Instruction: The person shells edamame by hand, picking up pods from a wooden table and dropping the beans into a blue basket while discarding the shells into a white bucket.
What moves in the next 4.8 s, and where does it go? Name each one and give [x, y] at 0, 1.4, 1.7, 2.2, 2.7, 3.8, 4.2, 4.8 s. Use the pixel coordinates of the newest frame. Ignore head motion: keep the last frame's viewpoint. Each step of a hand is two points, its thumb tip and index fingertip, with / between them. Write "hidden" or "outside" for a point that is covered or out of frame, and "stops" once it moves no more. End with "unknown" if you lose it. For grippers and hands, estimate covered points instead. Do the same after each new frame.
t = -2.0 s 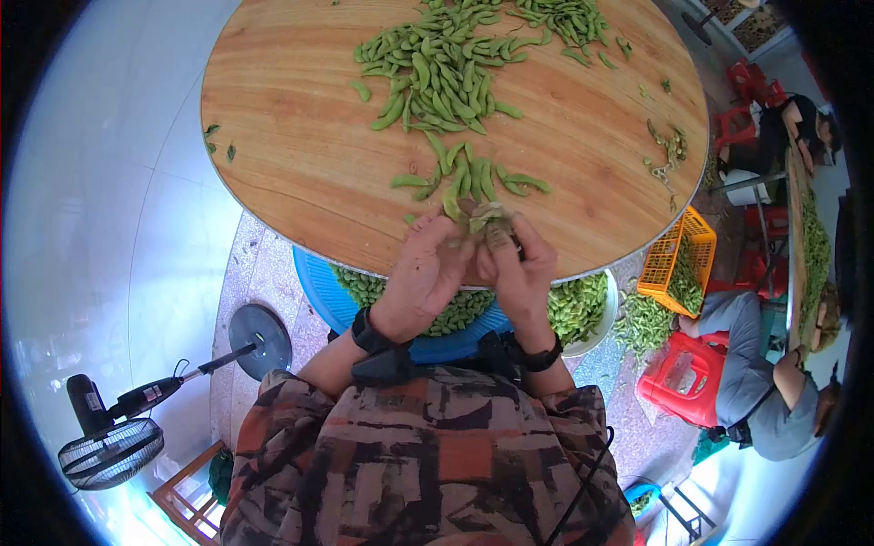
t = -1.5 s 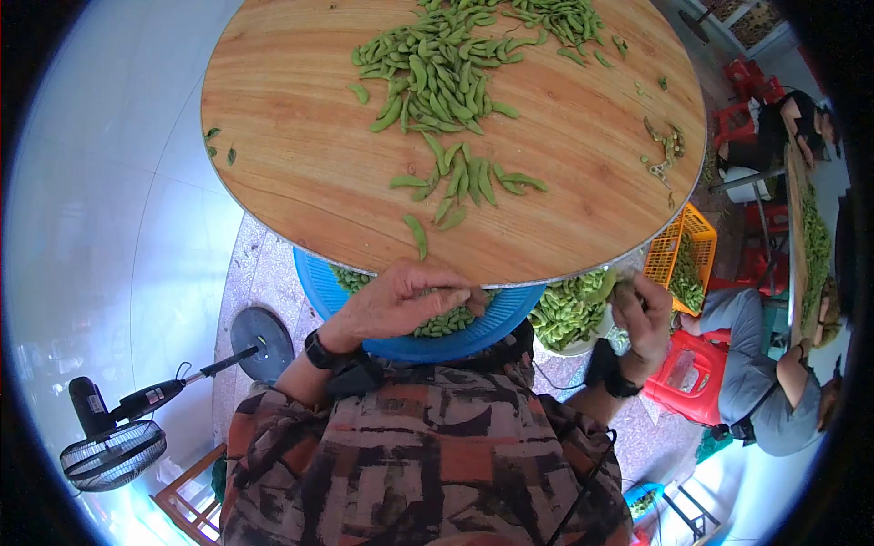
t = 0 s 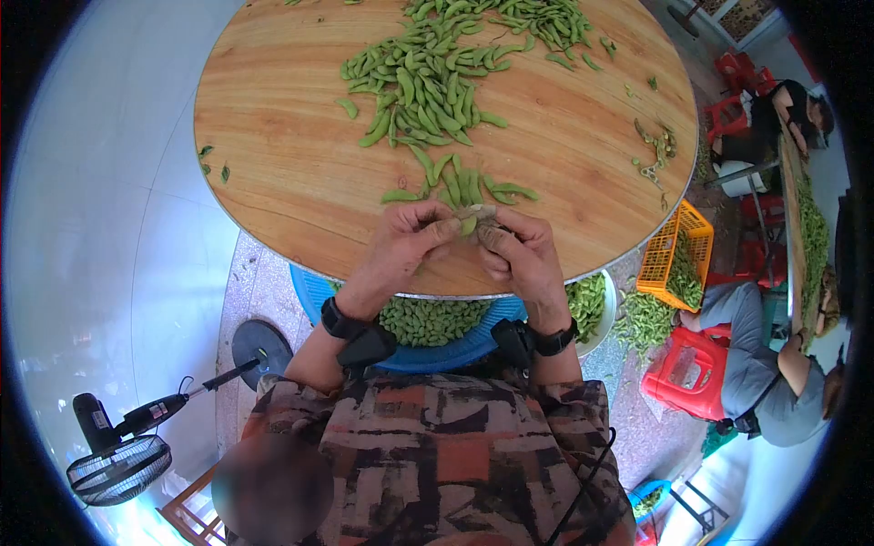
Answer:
green edamame pod: [468, 222] [491, 205] [502, 220] [503, 192] hidden hidden hidden hidden
left hand: [454, 228]/[459, 229] [425, 218]/[452, 184] [466, 241]/[475, 215] [470, 215]/[481, 210] [463, 223]/[461, 212] [468, 243]/[465, 231] [469, 239]/[468, 237] [473, 253]/[472, 258]
right hand: [486, 231]/[469, 217] [505, 215]/[496, 201] [524, 220]/[510, 199] [537, 202]/[523, 193] [523, 241]/[513, 230] [499, 243]/[481, 239] [497, 249]/[480, 240] [501, 251]/[491, 249]

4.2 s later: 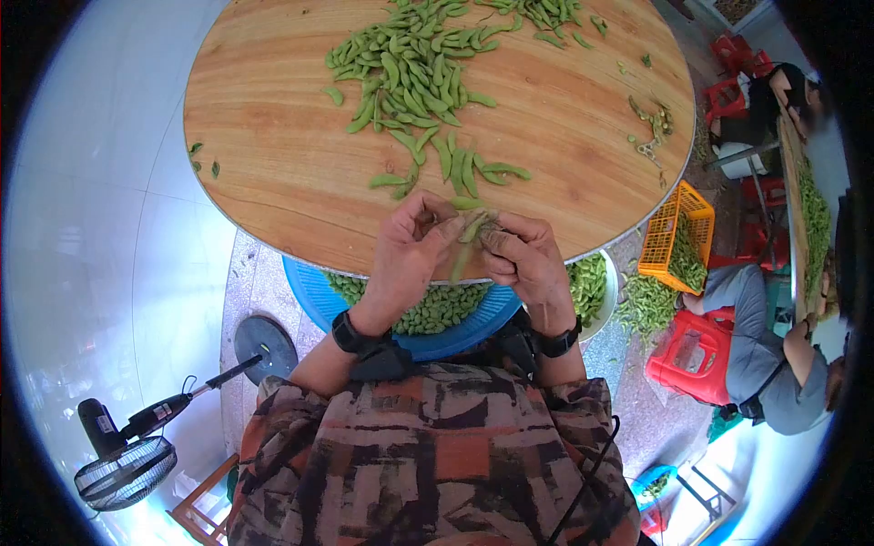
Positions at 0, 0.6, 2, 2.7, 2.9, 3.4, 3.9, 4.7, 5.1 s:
green edamame pod: [472, 228] [476, 228] [473, 222] [474, 232] [476, 239] [475, 240] [485, 223] [486, 211] [487, 206]
left hand: [458, 221]/[457, 219] [462, 234]/[462, 239] [464, 220]/[478, 221] [455, 224]/[463, 230] [456, 228]/[470, 239] [460, 233]/[472, 235] [472, 236]/[467, 230] [457, 212]/[479, 205] [469, 214]/[488, 204]
right hand: [488, 230]/[470, 221] [492, 232]/[481, 230] [506, 211]/[505, 196] [503, 225]/[486, 228] [509, 229]/[492, 227] [502, 235]/[485, 224] [492, 243]/[495, 249] [476, 237]/[474, 222] [497, 226]/[496, 219]

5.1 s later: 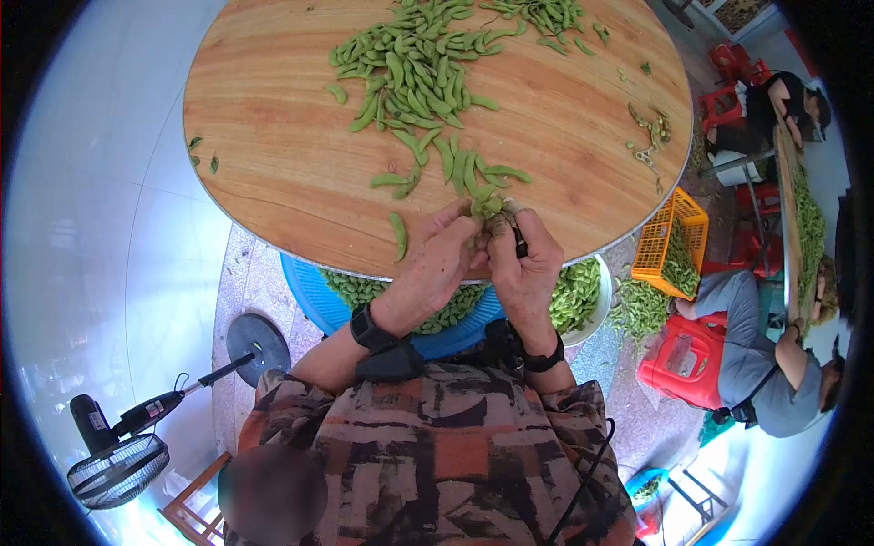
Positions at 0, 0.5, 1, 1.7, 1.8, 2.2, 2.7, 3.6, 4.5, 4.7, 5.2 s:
green edamame pod: [489, 207] [503, 196] [513, 197] [532, 212] [531, 214] [524, 222] [509, 237] [628, 240] hidden hidden hidden
green edamame pod: [479, 209] [486, 215] [483, 228] [509, 240] [507, 239] [498, 236] [499, 238] [601, 259] hidden hidden hidden
left hand: [472, 215]/[490, 205] [474, 223]/[489, 220] [462, 220]/[487, 231] [496, 249]/[509, 256] [492, 248]/[507, 255] [488, 246]/[503, 245] [490, 240]/[506, 240] [430, 195]/[517, 216] [433, 203]/[513, 219] [439, 205]/[515, 217] [454, 223]/[512, 248]
right hand: [499, 228]/[498, 221] [504, 217]/[496, 227] [514, 222]/[506, 231] [526, 238]/[515, 222] [524, 241]/[517, 223] [521, 247]/[520, 232] [520, 252]/[521, 229] [626, 259]/[623, 250] [566, 275]/[570, 252] [490, 284]/[499, 239] [532, 267]/[536, 229]

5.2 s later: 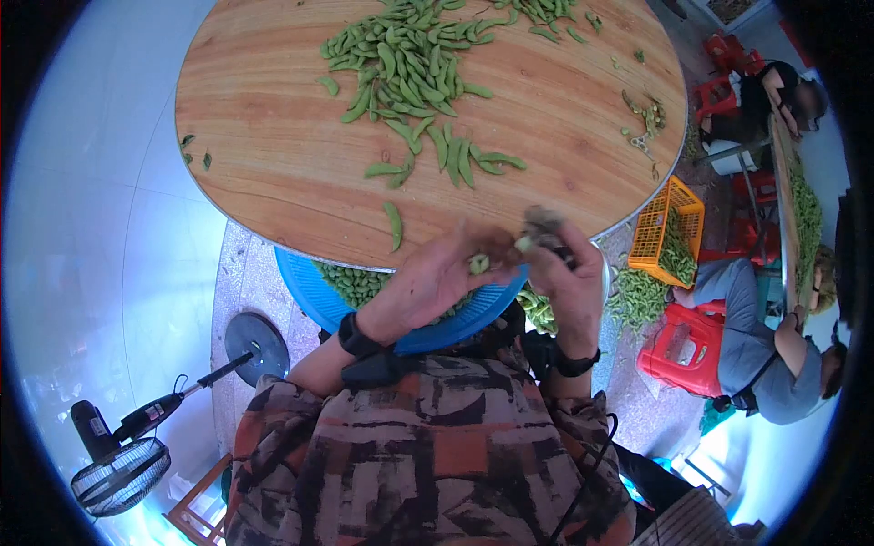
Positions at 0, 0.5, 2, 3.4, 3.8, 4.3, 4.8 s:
curved green edamame pod: [395, 224] [395, 224] [441, 224] [446, 211] [446, 199] [454, 214] [446, 211]
left hand: [450, 210]/[509, 234] [457, 320]/[462, 303] [428, 234]/[430, 215] [435, 224]/[446, 212] [435, 217]/[440, 216] [440, 229]/[439, 226] [441, 231]/[441, 226]
right hand: [530, 252]/[532, 215] [611, 257]/[614, 241] [468, 239]/[456, 218] [471, 223]/[467, 205] [475, 228]/[457, 225] [472, 228]/[462, 233] [471, 238]/[468, 233]

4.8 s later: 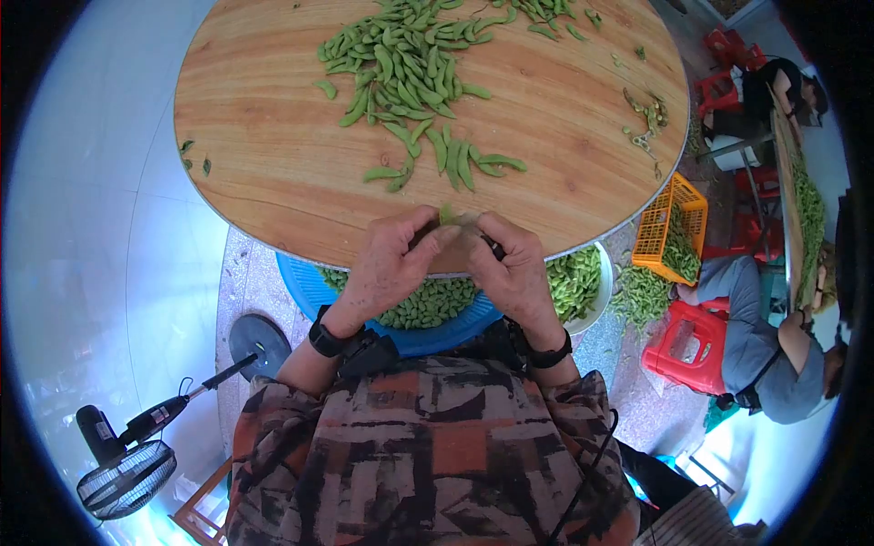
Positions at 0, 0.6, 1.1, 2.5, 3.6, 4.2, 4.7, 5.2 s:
green edamame pod: [381, 173] [381, 173] [381, 172] [456, 232] hidden hidden hidden hidden
green edamame pod: [400, 179] [400, 179] [400, 179] [400, 179] [406, 166] [457, 211] [460, 221] [449, 209]
left hand: [440, 235]/[440, 230] [428, 230]/[454, 221] [371, 183]/[376, 167] [453, 256]/[453, 226] [395, 178]/[391, 163] [439, 224]/[439, 214] [460, 240]/[456, 232] [447, 216]/[464, 212]
right hand: [470, 243]/[467, 238] [477, 233]/[474, 219] [626, 269]/[620, 252] [471, 240]/[462, 235] [603, 261]/[599, 243] [472, 217]/[453, 203] [477, 231]/[469, 227] [465, 230]/[465, 208]

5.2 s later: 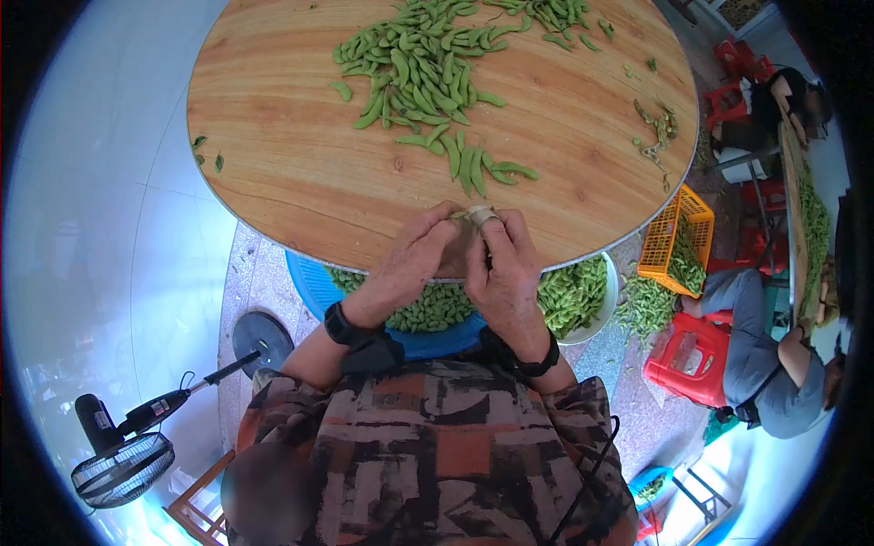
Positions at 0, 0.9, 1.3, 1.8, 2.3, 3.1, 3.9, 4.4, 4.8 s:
green edamame pod: [462, 214] [589, 266] hidden hidden hidden hidden hidden hidden hidden
green edamame pod: [515, 167] [515, 167] [515, 167] [513, 178] [511, 189] [463, 207] hidden hidden hidden
green edamame pod: [477, 172] [477, 172] [477, 172] [477, 172] [477, 172] [477, 172] [493, 188] [501, 196] [486, 230]
left hand: [459, 221]/[475, 219] [501, 179]/[497, 163] [490, 182]/[498, 170] [514, 177]/[517, 170] [490, 201]/[490, 192] [457, 208]/[458, 215] [492, 179]/[479, 169] [486, 209]/[490, 202] [472, 225]/[485, 225]
right hand: [477, 236]/[478, 214] [605, 269]/[607, 268] [651, 274]/[652, 261] [566, 209]/[560, 190] [528, 207]/[515, 191] [479, 213]/[472, 199] [646, 281]/[645, 267] [517, 212]/[503, 196] [511, 223]/[495, 215]

